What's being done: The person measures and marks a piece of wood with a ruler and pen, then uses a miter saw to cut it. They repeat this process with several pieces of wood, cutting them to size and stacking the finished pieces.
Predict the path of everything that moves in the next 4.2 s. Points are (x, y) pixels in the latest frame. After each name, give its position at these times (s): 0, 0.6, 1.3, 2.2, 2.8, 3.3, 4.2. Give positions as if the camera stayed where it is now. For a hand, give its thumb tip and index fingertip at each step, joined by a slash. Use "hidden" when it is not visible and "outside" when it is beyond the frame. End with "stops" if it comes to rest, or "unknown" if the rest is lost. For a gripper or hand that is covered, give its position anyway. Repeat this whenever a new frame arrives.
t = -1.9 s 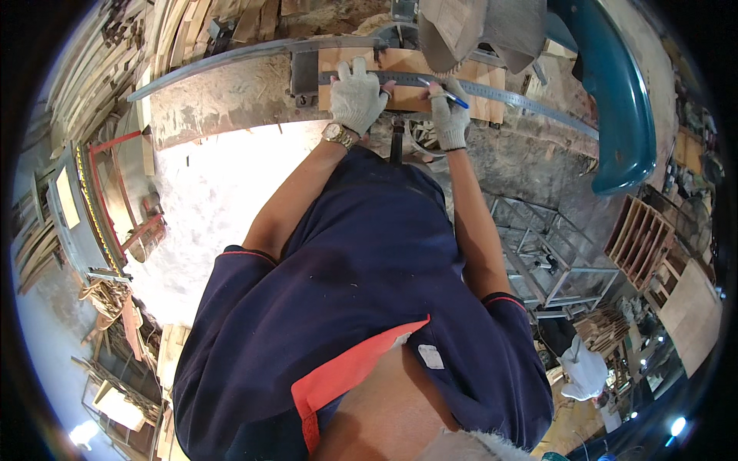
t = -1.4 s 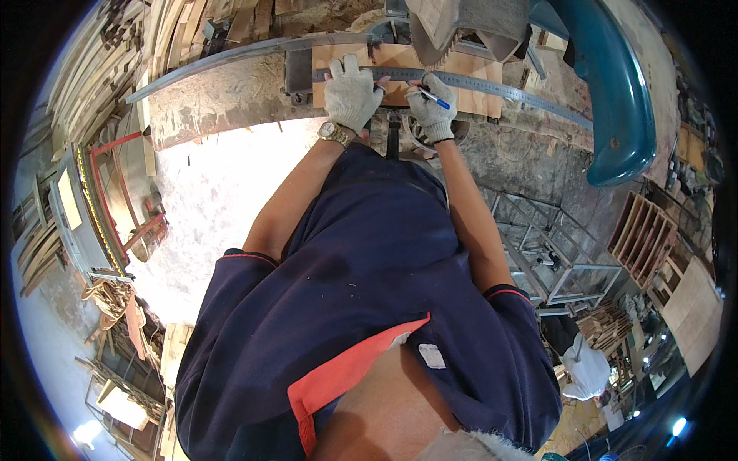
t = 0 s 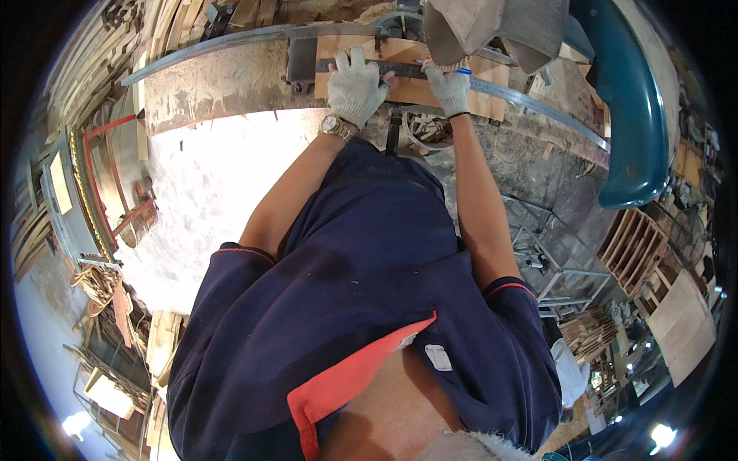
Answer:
long steel ruler: (475, 84) (473, 84) (474, 84) (479, 85) (468, 100) (552, 139) (547, 77)
blue and white pen: (458, 70) hidden hidden hidden hidden (523, 148) (542, 111)
left hand: (392, 80)/(369, 74) (388, 84)/(370, 74) (387, 84)/(371, 72) (390, 82)/(372, 72) (372, 104)/(358, 93) (397, 144)/(369, 137) (371, 167)/(379, 180)
right hand: (426, 60)/(429, 59) (415, 61)/(426, 62) (420, 60)/(423, 61) (435, 55)/(433, 56) (519, 146)/(505, 138) (529, 127)/(526, 120) (536, 108)/(538, 102)

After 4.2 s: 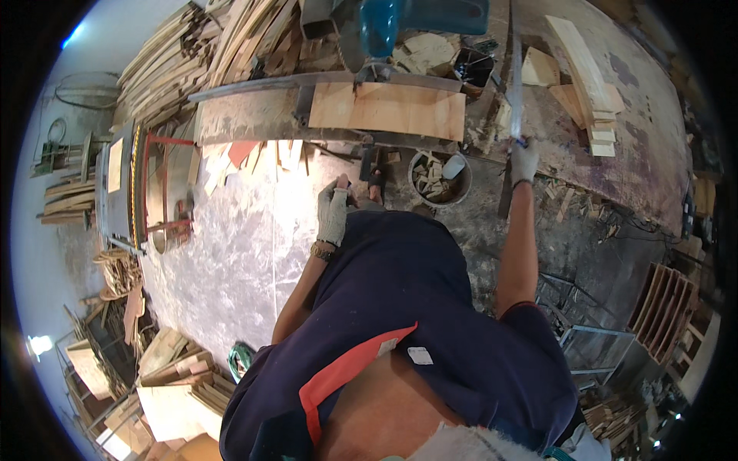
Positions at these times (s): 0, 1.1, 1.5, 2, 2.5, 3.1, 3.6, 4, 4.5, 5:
long steel ruler: (515, 104) (480, 92) stops
blue and white pen: (522, 143) (340, 182) (354, 194) hidden hidden hidden hidden hidden hidden hidden
teal and grey miter saw: (378, 21) (378, 21) (378, 21) (378, 21) (378, 21) (378, 21) (378, 21) (421, 14) (413, 70) (421, 72)
left hand: (341, 176)/(351, 193) (312, 197)/(318, 191) (327, 200)/(322, 193) (352, 129)/(363, 106) (351, 119)/(366, 97) (352, 120)/(364, 97) (350, 117)/(359, 95) (352, 117)/(363, 97) (354, 121)/(364, 101) (357, 122)/(364, 103)
right hand: (514, 139)/(518, 135) (323, 185)/(328, 188) (348, 185)/(341, 192) (623, 413)/(627, 394) (616, 376)/(618, 375) (573, 347)/(594, 344) (345, 19)/outside (437, 10)/(454, 20) (424, 140)/(433, 130) (427, 146)/(441, 136)

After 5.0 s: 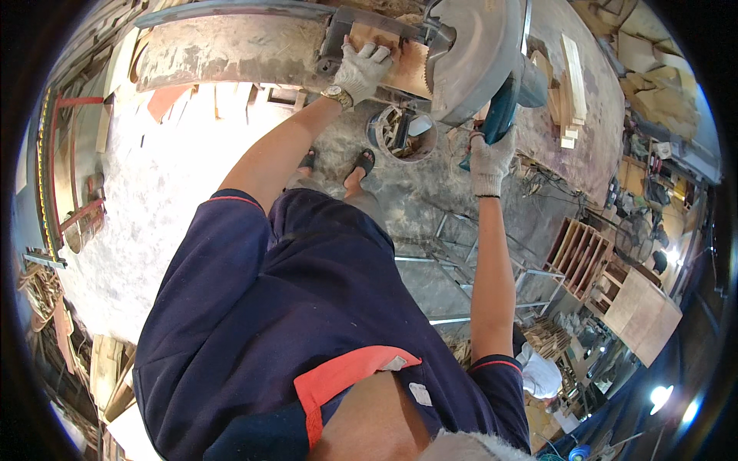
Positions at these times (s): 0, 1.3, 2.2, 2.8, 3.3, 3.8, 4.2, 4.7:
teal and grey miter saw: (487, 60) (486, 68) (488, 68) (485, 73) (485, 76) (482, 80) (473, 83) (462, 72)
right hand: (478, 130)/(488, 123) (476, 134)/(484, 123) (476, 136)/(485, 127) (473, 137)/(483, 129) (469, 139)/(480, 133) (464, 138)/(475, 135) (453, 138)/(470, 131) (448, 134)/(464, 125)

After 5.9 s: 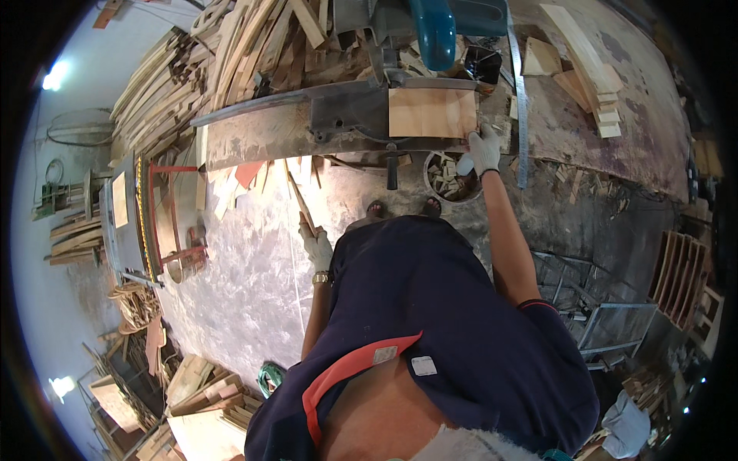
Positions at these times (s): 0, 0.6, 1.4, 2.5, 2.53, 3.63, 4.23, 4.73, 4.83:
tan plywood board: (432, 113) (389, 115) (411, 104) (413, 101) (414, 101) (417, 98) (418, 98) (418, 104) (419, 106)
short plywood rectangle: (300, 202) (323, 171) (375, 124) (384, 112) stops
left hand: (319, 230)/(298, 212) (326, 206)/(305, 179) (354, 156)/(345, 134) (364, 139)/(356, 125) (364, 139)/(355, 125) (374, 133)/(372, 107) (368, 138)/(355, 115) (366, 130)/(370, 104) (365, 127)/(369, 104)
right hand: (469, 129)/(470, 122) (428, 132)/(429, 122) (402, 153)/(406, 126) (420, 138)/(421, 116) (420, 137)/(421, 116) (418, 135)/(419, 111) (420, 135)/(420, 114) (427, 132)/(428, 112) (431, 133)/(431, 114)

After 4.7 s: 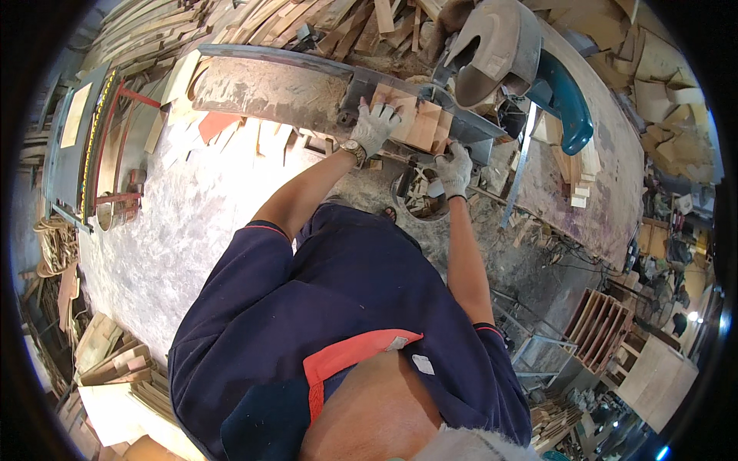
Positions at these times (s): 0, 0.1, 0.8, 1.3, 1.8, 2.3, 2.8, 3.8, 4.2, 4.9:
teal and grey miter saw: (519, 63) (519, 63) (519, 63) (500, 101) (484, 114) (478, 119) (476, 126) (466, 131) (466, 121) (523, 74)
tan plywood board: (443, 127) (443, 128) (432, 129) (434, 129) (428, 129) (427, 126) (426, 127) (411, 124) (403, 121) (315, 167)
short plywood rectangle: (411, 119) (412, 118) (397, 114) (396, 115) (395, 115) (394, 114) (395, 113) (393, 112) (392, 109) (323, 165)
left hand: (383, 129)/(399, 108) (384, 126)/(398, 107) (376, 121)/(388, 104) (381, 121)/(388, 109) (382, 127)/(393, 108) (382, 126)/(394, 108) (382, 125)/(394, 108) (369, 133)/(383, 110) (369, 128)/(384, 100) (311, 195)/(314, 179)
right hand: (439, 153)/(447, 137) (442, 155)/(447, 139) (620, 122)/(612, 97) (511, 148)/(523, 141) (477, 179)/(496, 169) (472, 182)/(494, 172) (467, 183)/(484, 180) (445, 185)/(468, 176) (438, 182)/(465, 171) (512, 108)/(510, 109)

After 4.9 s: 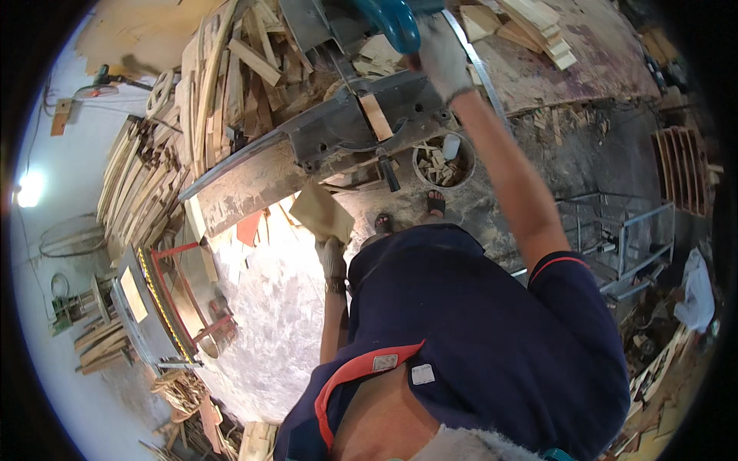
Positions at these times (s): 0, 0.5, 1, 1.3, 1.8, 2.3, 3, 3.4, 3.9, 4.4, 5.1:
teal and grey miter saw: (363, 17) (347, 21) stops
tan plywood board: (323, 216) (324, 255) (376, 220) (421, 186) (427, 178) (445, 161) (440, 175) (428, 175) (367, 196) (296, 242) (317, 170)
short plywood rectangle: (322, 212) (323, 252) (375, 215) (430, 179) (503, 147) (517, 79) stops
narrow wood offcut: (376, 116) (373, 131) (453, 154) hidden hidden hidden hidden hidden hidden hidden hidden
long pale plywood board: (530, 14) (530, 14) (530, 14) (530, 14) (530, 14) (530, 14) outside (545, 44) (483, 104) (382, 125) (376, 117)
left hand: (334, 238)/(330, 224) (346, 275)/(340, 260) (359, 240)/(371, 226) (397, 189)/(417, 188) (414, 184)/(423, 188) (435, 169)/(441, 174) (435, 185)/(442, 189) (426, 188)/(432, 191) (355, 219)/(356, 207) (275, 268)/(295, 256) (321, 207)/(310, 191)
right hand: (392, 48)/(400, 47) (388, 153)/(389, 132) (457, 180)/(456, 176) (456, 184)/(456, 171) (518, 152)/(513, 155) (536, 69)/(549, 71) (522, 30)/(531, 19) (553, 68)/(538, 69) (461, 128)/(461, 122) (363, 151)/(363, 154) (381, 152)/(379, 164)

